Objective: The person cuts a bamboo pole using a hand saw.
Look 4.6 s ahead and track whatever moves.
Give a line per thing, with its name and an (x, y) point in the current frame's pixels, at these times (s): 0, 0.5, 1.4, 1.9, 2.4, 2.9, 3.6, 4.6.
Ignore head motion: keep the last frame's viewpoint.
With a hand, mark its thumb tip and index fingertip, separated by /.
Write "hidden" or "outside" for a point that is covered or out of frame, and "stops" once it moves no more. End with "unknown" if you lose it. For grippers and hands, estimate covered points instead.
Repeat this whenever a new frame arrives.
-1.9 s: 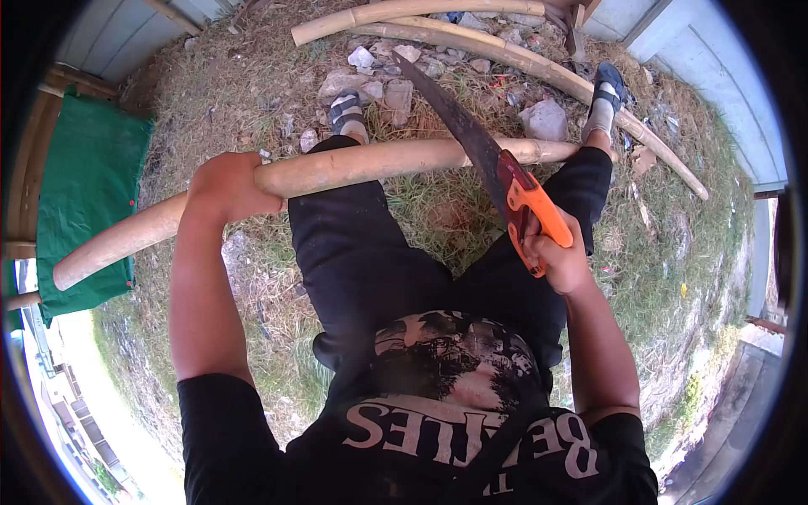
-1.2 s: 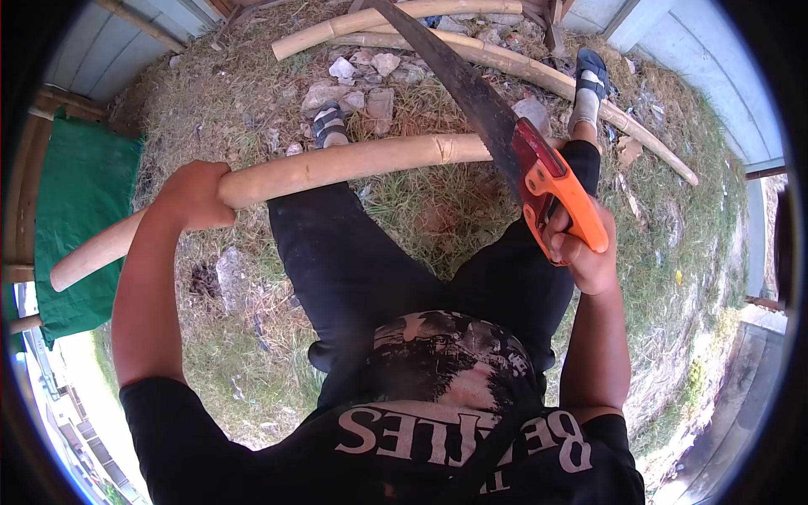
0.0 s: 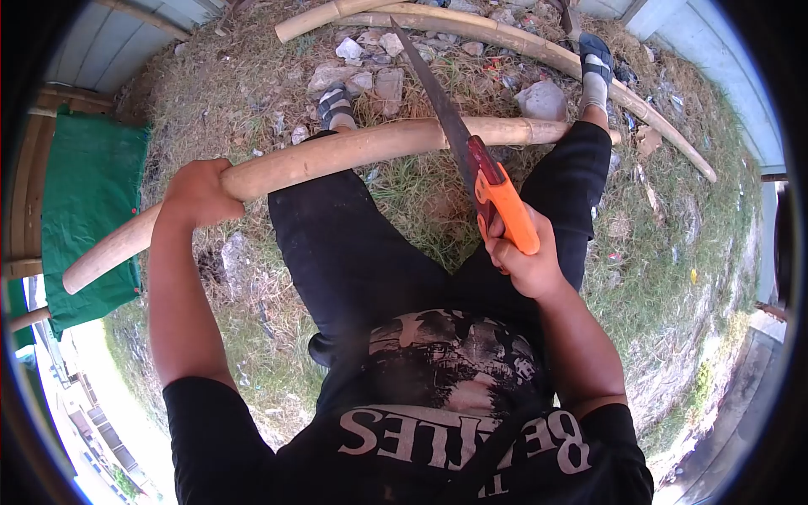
hand saw with orange handle: (466, 145) (466, 149) (469, 130) (466, 130) (469, 140) (471, 163) (474, 144) (493, 148)
long bamboo pole: (328, 155) (324, 154) (327, 148) (327, 132) (329, 161) (326, 156) (329, 175) (337, 161)
left hand: (230, 212)/(227, 182) (230, 212)/(227, 182) (101, 211)/(95, 227) (113, 201)/(129, 170) (120, 242)/(128, 224) (120, 231)/(129, 215) (126, 267)/(131, 247) (120, 249)/(125, 223)
right hand: (488, 246)/(495, 234) (501, 251)/(507, 244) (501, 221)/(509, 214) (507, 228)/(513, 218) (502, 233)/(509, 226) (506, 260)/(510, 250) (505, 244)/(512, 238) (532, 248)/(540, 240)

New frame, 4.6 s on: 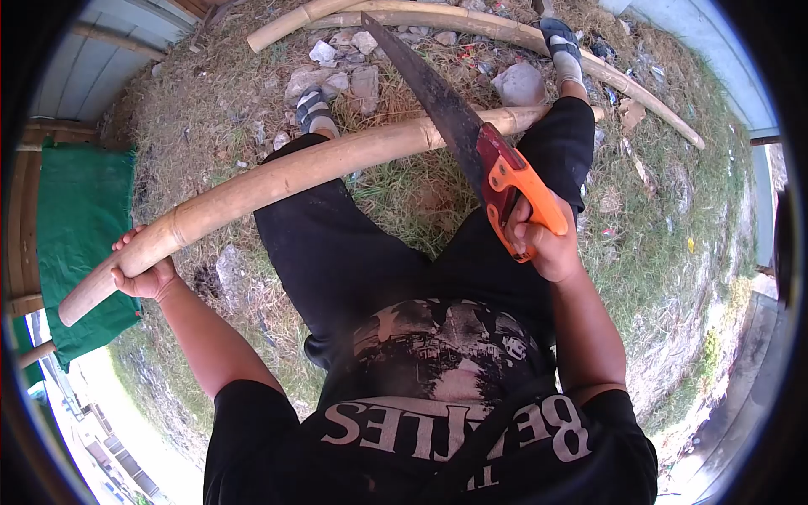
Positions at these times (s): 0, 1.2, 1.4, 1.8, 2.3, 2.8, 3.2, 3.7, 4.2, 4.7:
hand saw with orange handle: (466, 133) (459, 133) (428, 119) (429, 118) (452, 152) (458, 175) (489, 213) (520, 239) (453, 109) (427, 113)
long bamboo pole: (317, 164) (312, 171) (310, 169) (310, 173) stops
left hand: (114, 273)/(117, 247) (230, 212)/(192, 169) (234, 236)/(218, 199) (231, 234)/(220, 204) (248, 226)/(254, 184) stops
right hand: (516, 230)/(524, 221) (510, 223)/(516, 215) (478, 202)/(486, 197) (480, 205)/(488, 200) (504, 248)/(508, 238) (523, 287)/(531, 276) (561, 333)/(565, 320) (609, 395)/(593, 344) (486, 156)/(494, 112) (504, 158)/(501, 121)

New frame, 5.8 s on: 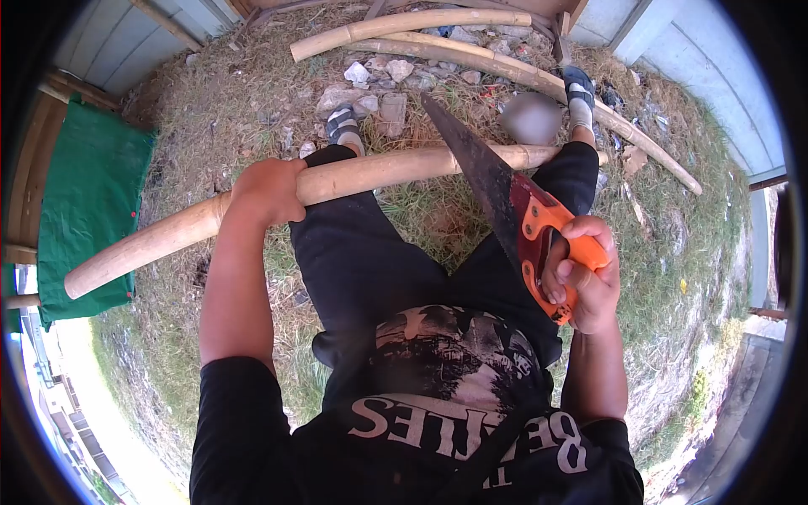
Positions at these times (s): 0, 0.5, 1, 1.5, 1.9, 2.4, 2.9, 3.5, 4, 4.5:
hand saw with orange handle: (492, 182) (483, 185) (488, 208) (521, 214) (523, 231) (652, 225) (476, 132) (469, 141) (466, 137) (464, 147)
right hand: (561, 266)/(568, 228) (536, 286)/(552, 211) (532, 322)/(533, 289) (598, 299)/(591, 298) (586, 344)/(591, 331) (700, 389)/(696, 364) (521, 202)/(522, 191) (515, 209)/(517, 199) (508, 208)/(511, 198) (513, 217)/(516, 207)

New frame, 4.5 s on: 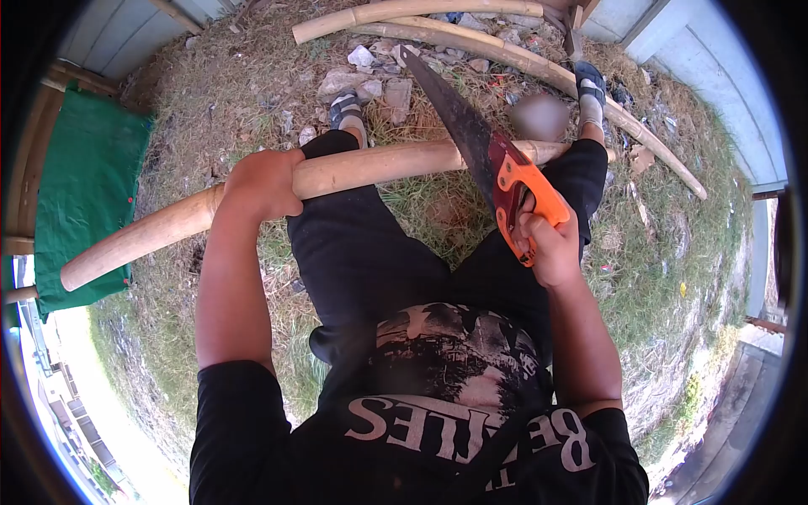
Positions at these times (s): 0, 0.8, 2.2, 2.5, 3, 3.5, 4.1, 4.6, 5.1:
hand saw with orange handle: (476, 141) (505, 192) (543, 194) (546, 188) (542, 165) (650, 144) (529, 125) (509, 145) (501, 178)
long bamboo pole: (343, 170) (342, 170) (361, 163) (355, 146) (362, 129) (358, 137) (354, 134) (385, 171) (381, 173)
left hand: (287, 207)/(297, 169) (286, 204)/(298, 165) (159, 282)/(188, 228) (115, 242)/(138, 191) (110, 214)/(138, 171) (115, 214)/(142, 183) (236, 174)/(253, 129) (246, 238)/(263, 203) (252, 231)/(263, 186)
right hand: (525, 218)/(528, 208) (560, 290)/(562, 282) (629, 282)/(620, 262) (633, 271)/(624, 255) (642, 237)/(630, 224) (729, 296)/(716, 273) (577, 224)/(581, 214) (559, 229)/(562, 217) (553, 261)/(557, 247)

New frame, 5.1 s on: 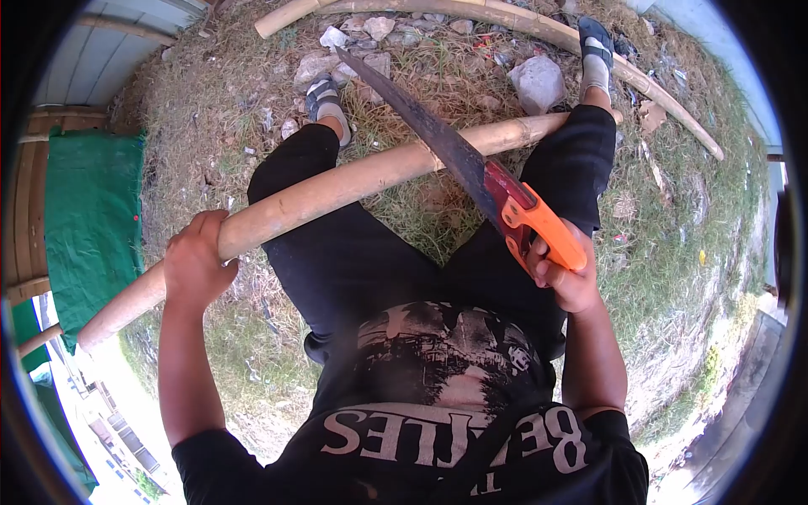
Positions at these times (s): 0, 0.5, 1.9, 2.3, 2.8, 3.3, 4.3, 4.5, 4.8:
hand saw with orange handle: (471, 170) (502, 187) (483, 165) (427, 114) (447, 148) (475, 178) (470, 157) (486, 181) (487, 187)
long bamboo pole: (323, 192) (318, 192) (307, 158) (300, 173) (295, 166) (300, 169) (302, 157) (299, 165) (297, 171)
left hand: (223, 260)/(224, 215) (222, 257)/(224, 215) (206, 217)/(214, 179) (211, 227)/(216, 191) (209, 221)/(215, 185) (210, 227)/(216, 192) (207, 216)/(217, 182) (207, 220)/(216, 183) (209, 235)/(217, 193)
right hand: (539, 268)/(543, 249) (592, 275)/(591, 259) (559, 261)/(561, 250) (488, 179)/(492, 171) (506, 243)/(520, 229) (527, 287)/(539, 274) (532, 261)/(538, 251) (548, 284)/(556, 269) (548, 293)/(553, 283)

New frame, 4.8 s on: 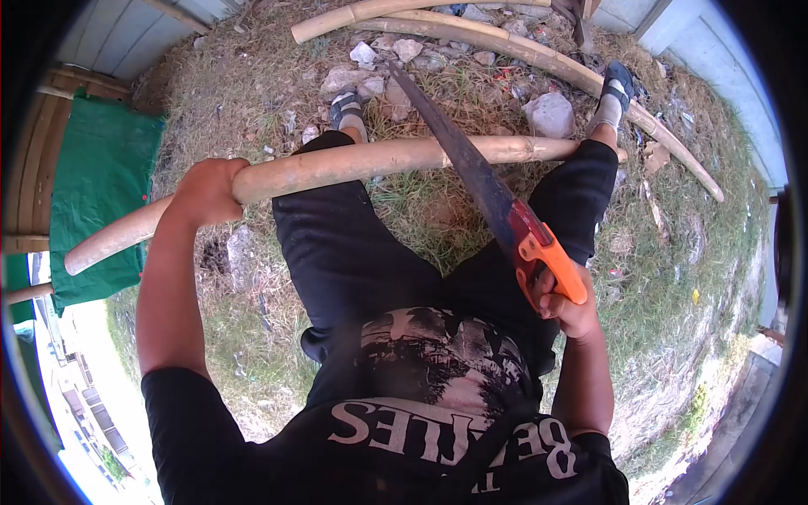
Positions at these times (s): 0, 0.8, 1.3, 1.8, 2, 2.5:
hand saw with orange handle: (495, 202) (487, 170) (475, 154) (484, 169) (479, 161) (657, 192)
long bamboo pole: (326, 167) (353, 168) (352, 172) (342, 172) (345, 171) (372, 166)
left hand: (230, 214)/(244, 177) (255, 206)/(264, 166) (253, 207)/(261, 174) (252, 204)/(261, 172) (254, 209)/(264, 177) (151, 249)/(169, 244)
right hand: (543, 302)/(548, 294) (522, 269)/(528, 259) (504, 248)/(508, 239) (513, 260)/(518, 251) (504, 254)/(510, 243) (642, 307)/(648, 298)

